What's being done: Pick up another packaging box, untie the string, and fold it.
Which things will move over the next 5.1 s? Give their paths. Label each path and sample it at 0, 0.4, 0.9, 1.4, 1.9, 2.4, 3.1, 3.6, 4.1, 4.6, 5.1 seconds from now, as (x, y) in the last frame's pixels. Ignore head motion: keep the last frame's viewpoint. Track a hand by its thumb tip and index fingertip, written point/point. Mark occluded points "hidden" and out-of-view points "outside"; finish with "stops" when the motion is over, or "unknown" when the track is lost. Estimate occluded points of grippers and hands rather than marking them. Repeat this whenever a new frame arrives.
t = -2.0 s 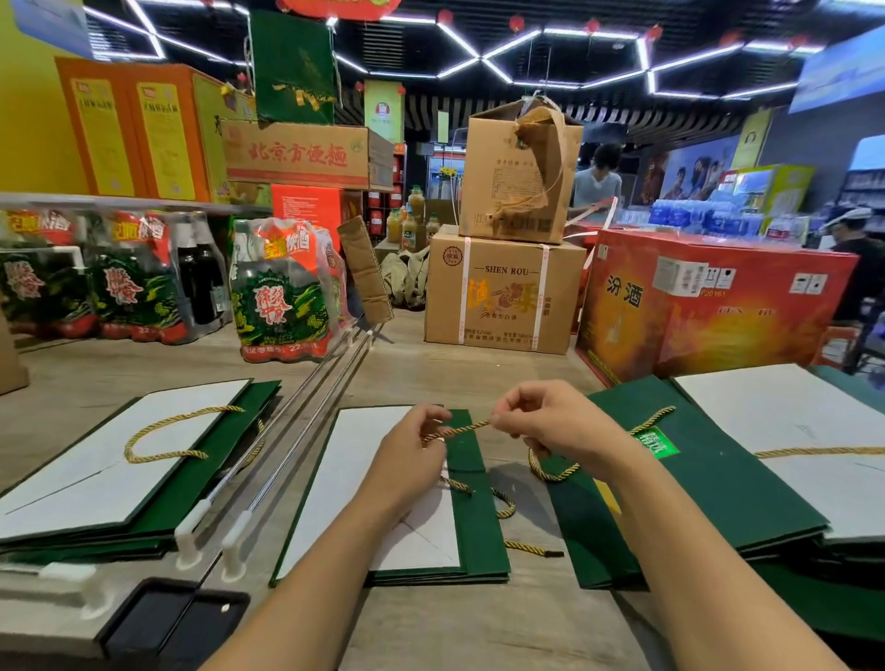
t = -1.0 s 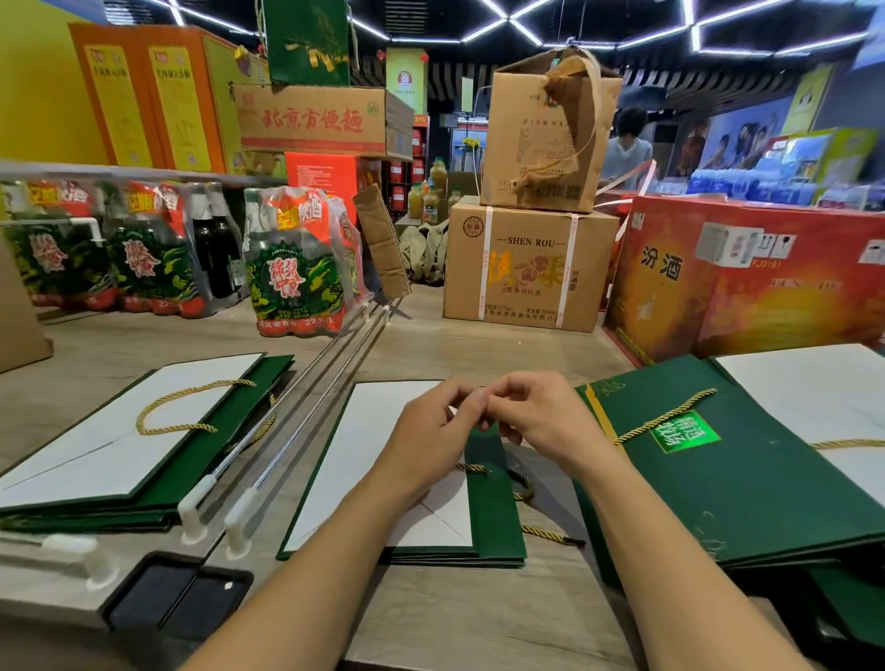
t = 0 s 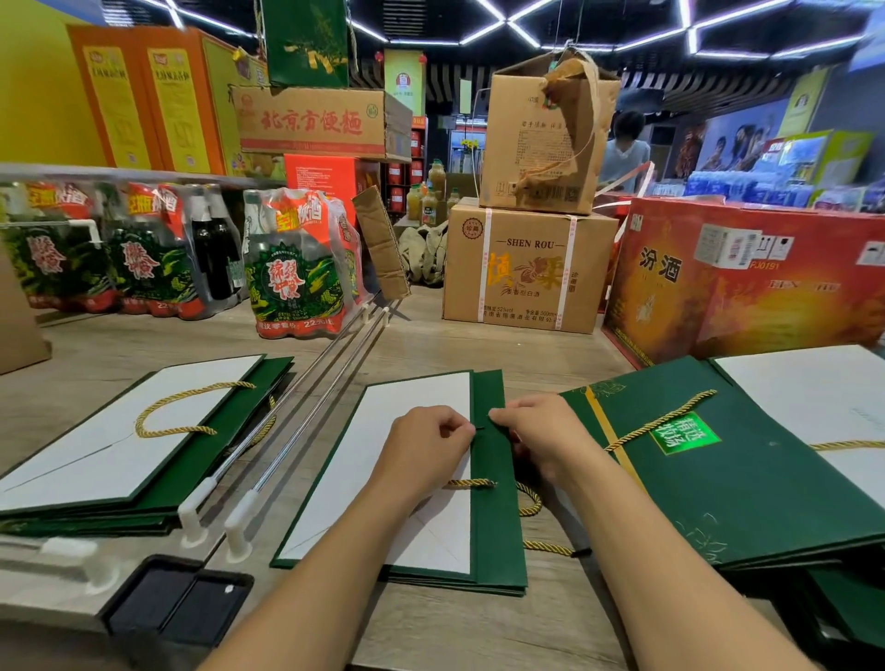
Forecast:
green and white gift bag with gold rope handles: (415, 470) (419, 457) (420, 461) (422, 457) (425, 458) (429, 464) (457, 435) (473, 415) (466, 362) (478, 318) (476, 430)
left hand: (468, 421)/(473, 431) (471, 377)/(476, 380) (486, 385)/(485, 385) (483, 380)/(482, 377) (478, 383)/(484, 378) (474, 377)/(473, 381) (454, 367)/(447, 378) (426, 365)/(399, 359) (403, 332)/(397, 321) (363, 302)/(388, 310) (426, 396)/(404, 382)
right hand: (491, 417)/(491, 428) (493, 401)/(486, 413) (488, 392)/(487, 405) (492, 388)/(479, 375) (492, 389)/(474, 380) (495, 400)/(483, 406) (525, 373)/(520, 386) (552, 364)/(546, 363) (542, 358)/(535, 366) (565, 348)/(554, 344) (527, 401)/(536, 398)

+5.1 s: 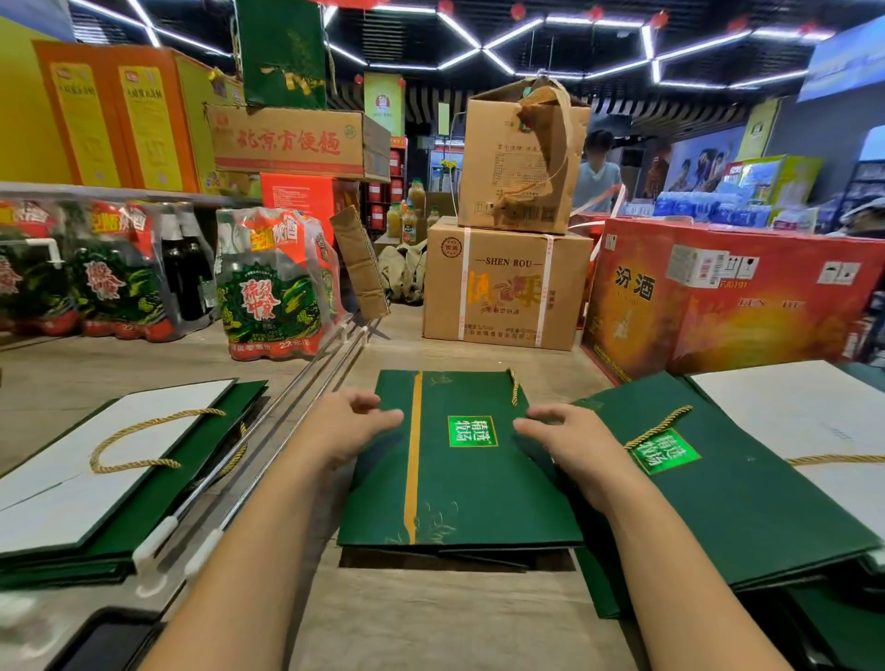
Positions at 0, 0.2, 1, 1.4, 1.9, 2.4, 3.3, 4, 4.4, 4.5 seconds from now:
green and white gift bag with gold rope handles: (456, 454) (448, 477) (441, 507) (445, 510) (408, 518) stops
left hand: (404, 420)/(382, 405) (422, 457)/(379, 417) (419, 485)/(411, 445) (455, 430)/(448, 410) (452, 427)/(459, 427) (479, 430)/(468, 390) (428, 402)/(436, 398) (467, 413)/(467, 397) (454, 426)/(458, 432) (455, 429)/(458, 434)
right hand: (507, 423)/(517, 418) (481, 454)/(513, 425) (524, 433)/(512, 426) (487, 430)/(492, 415) (496, 438)/(491, 425) (478, 434)/(473, 442) (467, 454)/(466, 455) (476, 437)/(476, 441) (499, 450)/(518, 478) (489, 473)/(513, 502)

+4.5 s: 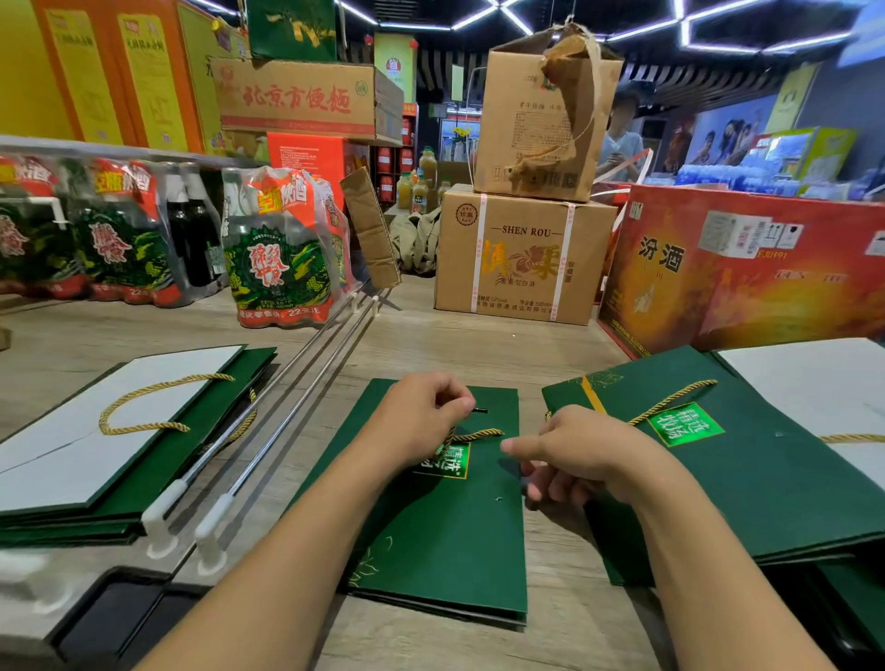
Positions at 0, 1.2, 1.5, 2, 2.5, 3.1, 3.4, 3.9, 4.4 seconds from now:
green and white gift bag with gold rope handles: (425, 490) (418, 439) (414, 437) (417, 430) (418, 431) (452, 448) (454, 448) (462, 453) (488, 389)
left hand: (471, 400)/(474, 405) (483, 409)/(485, 414) (490, 407)/(486, 412) (482, 395)/(476, 396) (474, 394)/(477, 394) (469, 398)/(451, 421) (446, 406)/(442, 411) (484, 401)/(462, 364) (503, 435)/(546, 365)
right hand: (505, 445)/(529, 476) (495, 418)/(496, 429) (488, 419)/(493, 433) (487, 413)/(474, 399) (497, 387)/(478, 413) (504, 395)/(536, 421) (513, 397)/(533, 423) (516, 404)/(523, 390) (567, 348)/(549, 353)

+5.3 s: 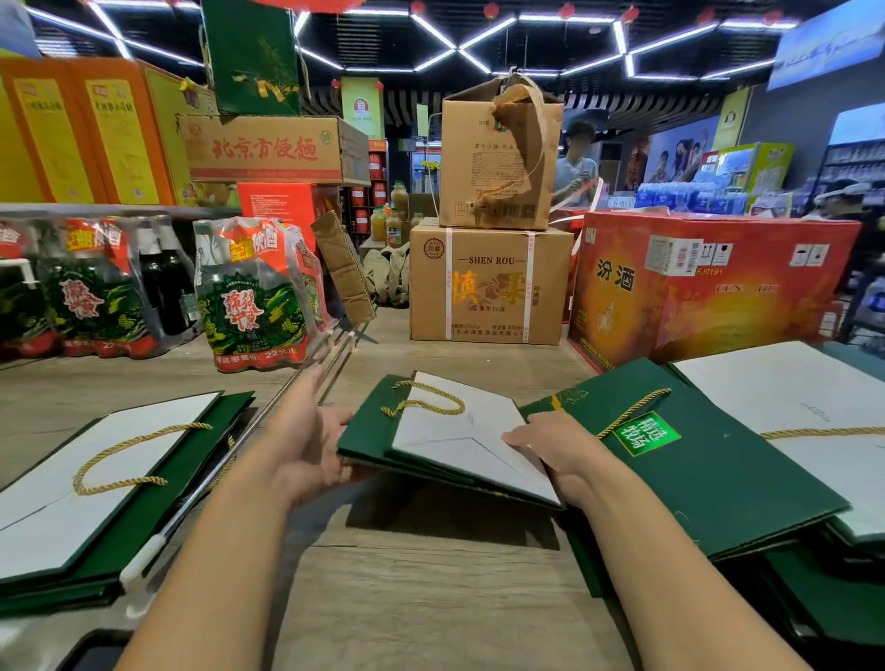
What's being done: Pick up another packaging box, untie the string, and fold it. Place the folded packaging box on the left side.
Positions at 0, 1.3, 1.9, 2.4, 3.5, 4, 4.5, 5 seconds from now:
green and white gift bag with gold rope handles: (449, 436) (428, 465) (429, 476) (350, 402) (131, 469) (104, 478) stops
green and white gift bag with gold rope handles: (664, 461) (664, 461) (664, 461) (664, 461) (664, 461) (664, 461) (642, 487) (624, 485)
left hand: (338, 360)/(394, 417) (422, 450)/(400, 443) (400, 503)/(326, 496) (281, 439)/(236, 420) (7, 498)/outside (100, 454)/(66, 444) (461, 452)/(422, 422) (575, 489)/(527, 488)
right hand: (505, 448)/(512, 445) (435, 461)/(457, 429) (473, 499)/(500, 483) (389, 422)/(415, 397) (83, 510)/(183, 492) (196, 471)/(257, 432) (513, 453)/(558, 416) (670, 477)/(711, 476)

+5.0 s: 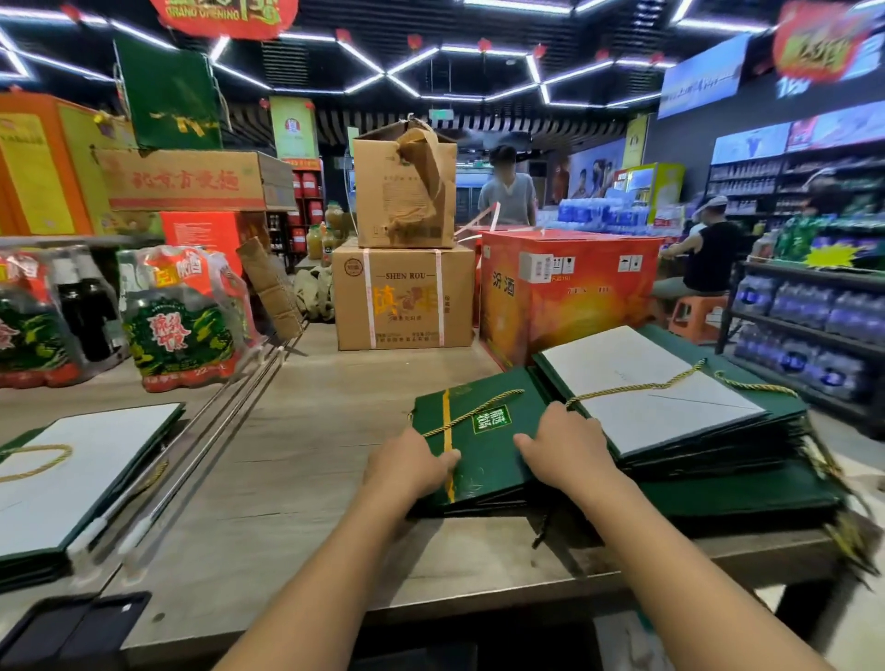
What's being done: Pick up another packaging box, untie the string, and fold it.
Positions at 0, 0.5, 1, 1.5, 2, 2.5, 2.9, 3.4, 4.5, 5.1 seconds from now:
green and white gift bag with gold rope handles: (484, 440) (452, 428) (358, 461) (360, 479) (366, 498) (362, 506) (364, 502) (359, 501) (358, 483) (353, 475)
left hand: (456, 450)/(423, 457) (414, 429)/(378, 440) (310, 461)/(279, 457) (283, 452)/(290, 455) (375, 413)/(376, 412) (371, 418)/(378, 418) (358, 408)/(363, 402) (380, 423)/(379, 416) (379, 428)/(382, 428) (389, 437)/(390, 436)
right hand: (518, 431)/(549, 428) (494, 428)/(507, 399) (380, 469)/(397, 452) (390, 454)/(415, 463) (372, 425)/(363, 417) (388, 405)/(396, 391) (371, 438)/(376, 436) (385, 425)/(382, 425) (404, 447)/(403, 449) (400, 439)/(402, 440)

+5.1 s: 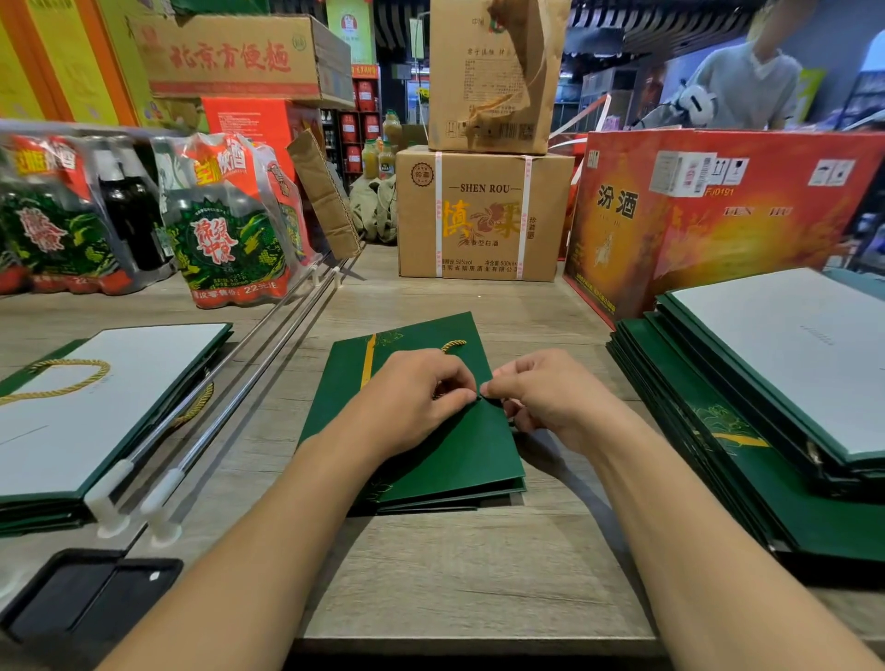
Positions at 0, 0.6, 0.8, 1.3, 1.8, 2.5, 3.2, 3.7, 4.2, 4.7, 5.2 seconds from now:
green and white gift bag with gold rope handles: (409, 412) (406, 405) (407, 405) (408, 411) (410, 416) (423, 420) (467, 383) (446, 281) (454, 344) (449, 365) (467, 398)
left hand: (473, 391)/(474, 389) (468, 373)/(469, 368) (464, 384)/(471, 372) (472, 390)/(472, 390) (467, 378)/(468, 383) (416, 365)/(415, 380) (514, 491)/(523, 363) (425, 304)/(438, 316) (420, 299)/(426, 306) (399, 362)/(366, 329) (416, 424)/(356, 390)
right hand: (484, 393)/(489, 396) (472, 385)/(468, 373) (472, 388)/(461, 376) (485, 394)/(467, 407) (493, 388)/(480, 410) (483, 362)/(488, 397) (535, 353)/(524, 364) (535, 301)/(519, 319) (487, 345)/(485, 351) (483, 383)/(486, 387) (498, 354)/(495, 368)

